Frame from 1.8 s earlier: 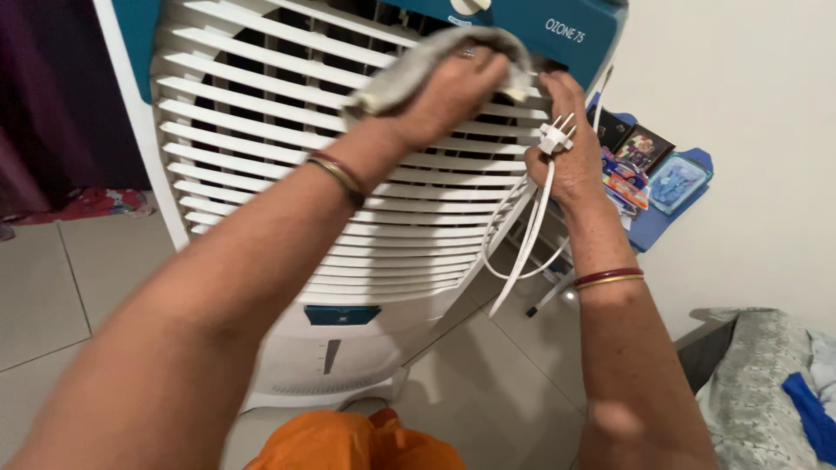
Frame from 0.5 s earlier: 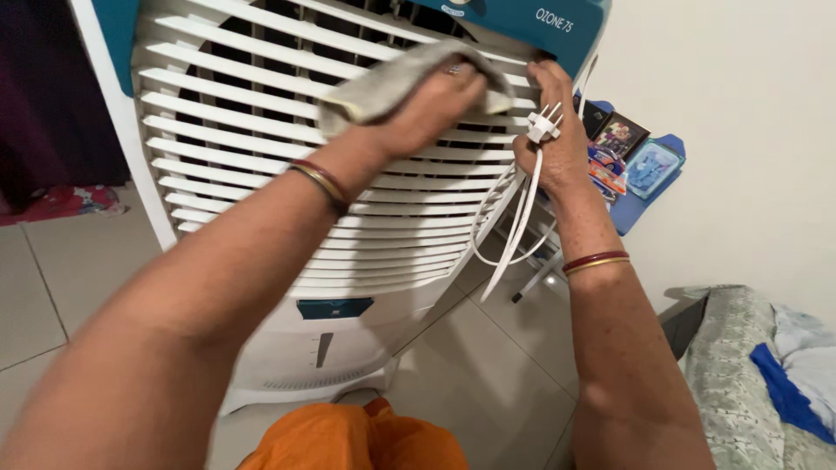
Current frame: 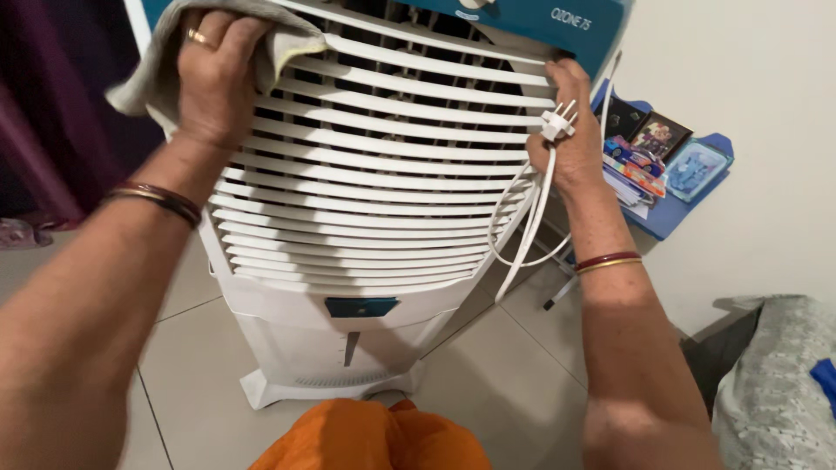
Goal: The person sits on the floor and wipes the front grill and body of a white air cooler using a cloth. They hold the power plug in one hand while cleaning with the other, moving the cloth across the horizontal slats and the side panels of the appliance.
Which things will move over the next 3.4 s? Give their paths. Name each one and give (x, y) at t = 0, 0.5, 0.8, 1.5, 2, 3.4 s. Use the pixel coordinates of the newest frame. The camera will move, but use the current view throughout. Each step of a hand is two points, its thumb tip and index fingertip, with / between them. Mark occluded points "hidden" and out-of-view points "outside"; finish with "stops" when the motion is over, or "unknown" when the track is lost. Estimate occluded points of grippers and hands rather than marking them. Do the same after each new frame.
grey cleaning cloth with yellow edge: (196, 46) (435, 133) (356, 116) (384, 148) (425, 150) (419, 164)
white power plug with cord: (555, 125) (558, 132) (557, 129) (560, 132) (561, 131) (498, 153)
left hand: (252, 46)/(266, 27) (500, 146)/(508, 135) (406, 133)/(422, 120) (442, 165)/(442, 168) (480, 160)/(497, 145) (488, 178)/(509, 157)
right hand: (546, 136)/(550, 67) (548, 132)/(551, 70) (551, 134)/(551, 70) (552, 136)/(558, 71) (559, 128)/(558, 72) (500, 147)/(524, 102)

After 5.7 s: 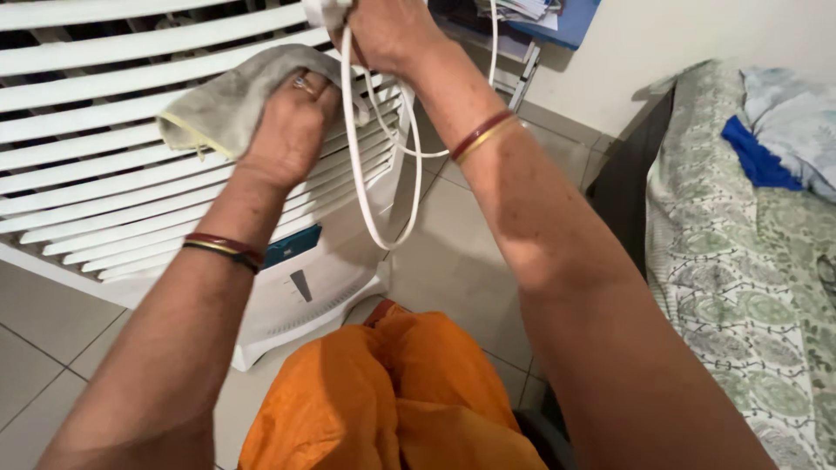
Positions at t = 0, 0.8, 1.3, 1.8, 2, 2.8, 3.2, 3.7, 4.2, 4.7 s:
grey cleaning cloth with yellow edge: (242, 99) (178, 127) (249, 117) outside (140, 175) (296, 120) (129, 182) (310, 137) (250, 150) (43, 206)
white power plug with cord: hidden (359, 116) (364, 114) (369, 125) (388, 135) (394, 133) (392, 132) stops
left hand: (320, 106)/(335, 89) (236, 128)/(245, 103) (313, 115)/(319, 99) (48, 166)/(42, 157) (175, 174)/(182, 156) (354, 123)/(357, 109) (184, 185)/(190, 168) (357, 139)/(366, 122) (268, 169)/(277, 144) (81, 207)/(85, 188)

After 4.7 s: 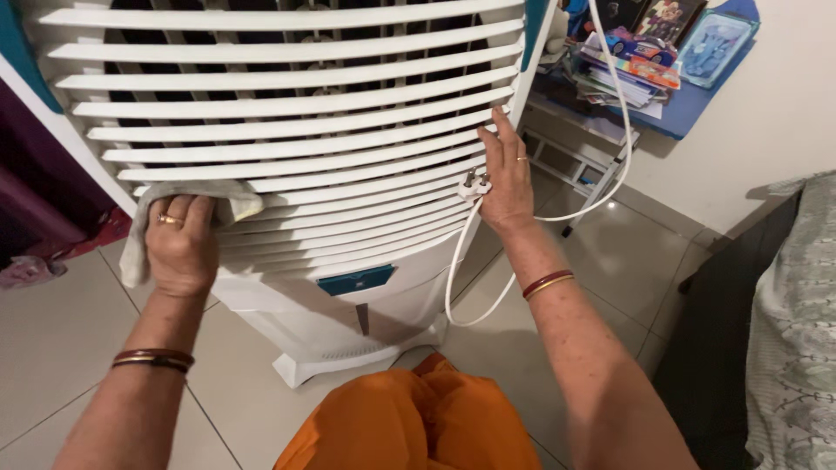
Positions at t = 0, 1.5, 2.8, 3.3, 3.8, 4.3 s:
grey cleaning cloth with yellow edge: (183, 202) (265, 231) (349, 214) (355, 209) (276, 240) (397, 207)
white power plug with cord: (474, 185) (472, 184) (427, 248) (430, 248) (418, 256) (408, 322)
left hand: (208, 208)/(216, 193) (289, 237)/(293, 226) (370, 230)/(380, 212) (372, 226)/(380, 212) (296, 248)/(300, 241) (425, 223)/(431, 210)
right hand: (474, 164)/(483, 130) (477, 161)/(483, 130) (455, 233)/(437, 184) (455, 234)/(437, 186) (440, 240)/(425, 191) (414, 292)/(406, 268)

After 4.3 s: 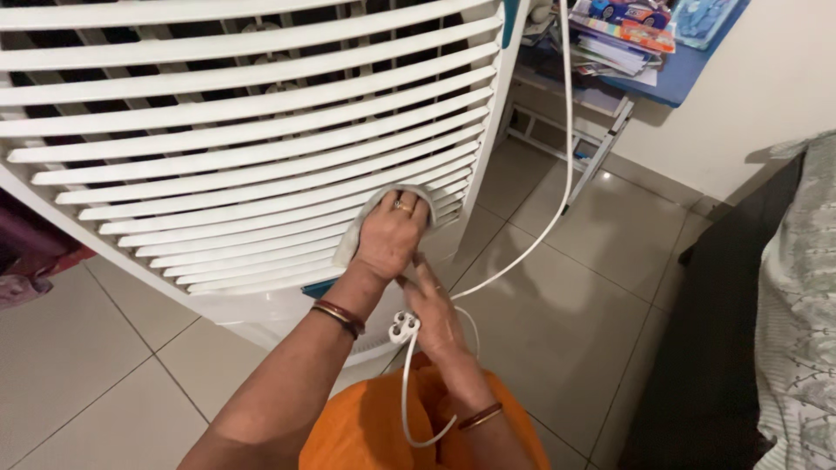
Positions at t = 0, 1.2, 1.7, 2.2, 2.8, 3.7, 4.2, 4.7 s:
grey cleaning cloth with yellow edge: (381, 209) (270, 301) (290, 315) (226, 300) (260, 302) (281, 321) (288, 299) (273, 321)
white power plug with cord: (404, 328) (359, 322) (353, 306) (348, 319) (292, 308) (297, 325) (310, 294) (285, 346)
left hand: (413, 223)/(418, 210) (209, 288)/(256, 256) (220, 330)/(270, 307) (228, 293)/(236, 271) (251, 317)/(237, 264) (291, 353)/(283, 302) (262, 337)/(215, 315) (269, 340)/(256, 336)
right hand: (408, 296)/(397, 271) (310, 313)/(323, 266) (339, 288)/(326, 279) (313, 304)/(310, 288) (300, 308)/(298, 259) (293, 316)/(297, 290) (310, 296)/(320, 264) (282, 334)/(291, 304)

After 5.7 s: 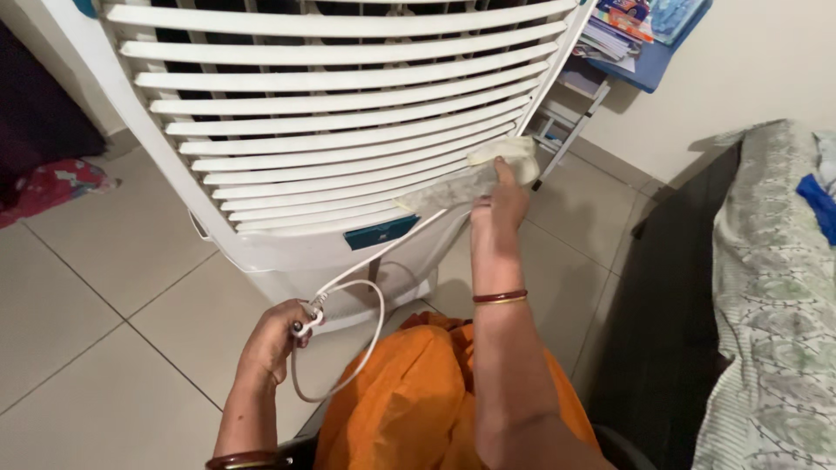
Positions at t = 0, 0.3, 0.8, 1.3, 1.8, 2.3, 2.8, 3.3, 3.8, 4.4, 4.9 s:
grey cleaning cloth with yellow edge: (483, 172) (451, 176) (359, 186) (456, 176) (339, 193) (351, 199) (443, 194) (269, 223) (473, 180) (461, 193) (329, 227)
white power plug with cord: (306, 324) (321, 323) (330, 280) (302, 277) (298, 269) (269, 270) (297, 269) (308, 271) (320, 273) (363, 311) (297, 280)
left hand: (308, 315)/(316, 316) (322, 314)/(327, 316) (328, 285)/(330, 261) (310, 278)/(317, 268) (319, 271)/(310, 259) (291, 273)/(283, 261) (322, 276)/(312, 263) (294, 279)/(293, 266) (346, 285)/(339, 272) (371, 324)/(374, 310) (327, 286)/(318, 268)
right hand: (500, 156)/(504, 159) (465, 167)/(462, 169) (347, 208)/(347, 190) (462, 170)/(462, 169) (320, 211)/(322, 205) (351, 215)/(355, 204) (433, 190)/(434, 176) (245, 247)/(246, 221) (473, 170)/(475, 165) (439, 191)/(463, 174) (298, 238)/(318, 213)

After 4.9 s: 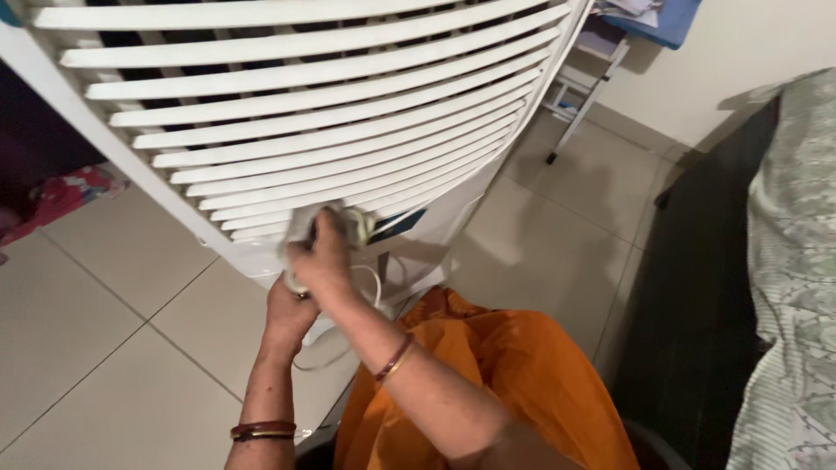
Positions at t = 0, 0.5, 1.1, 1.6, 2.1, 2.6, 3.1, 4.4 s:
grey cleaning cloth with yellow edge: (327, 227) (321, 240) (475, 186) (320, 233) (265, 243) (471, 186) (334, 228) (161, 20)
white power plug with cord: (297, 286) (302, 292) (357, 298) (341, 296) (325, 295) (308, 293) (296, 273) (279, 269)
left hand: (329, 290)/(318, 272) (332, 297)/(317, 271) (375, 308)/(369, 290) (345, 308)/(339, 291) (329, 307)/(325, 295) (331, 303)/(327, 292) (316, 280)/(309, 272) (305, 274)/(297, 268)
right hand: (294, 241)/(314, 212) (327, 241)/(339, 210) (475, 179)/(499, 163) (312, 255)/(327, 217) (254, 273)/(241, 251) (466, 212)/(452, 184) (339, 253)/(321, 234) (152, 68)/(122, 46)

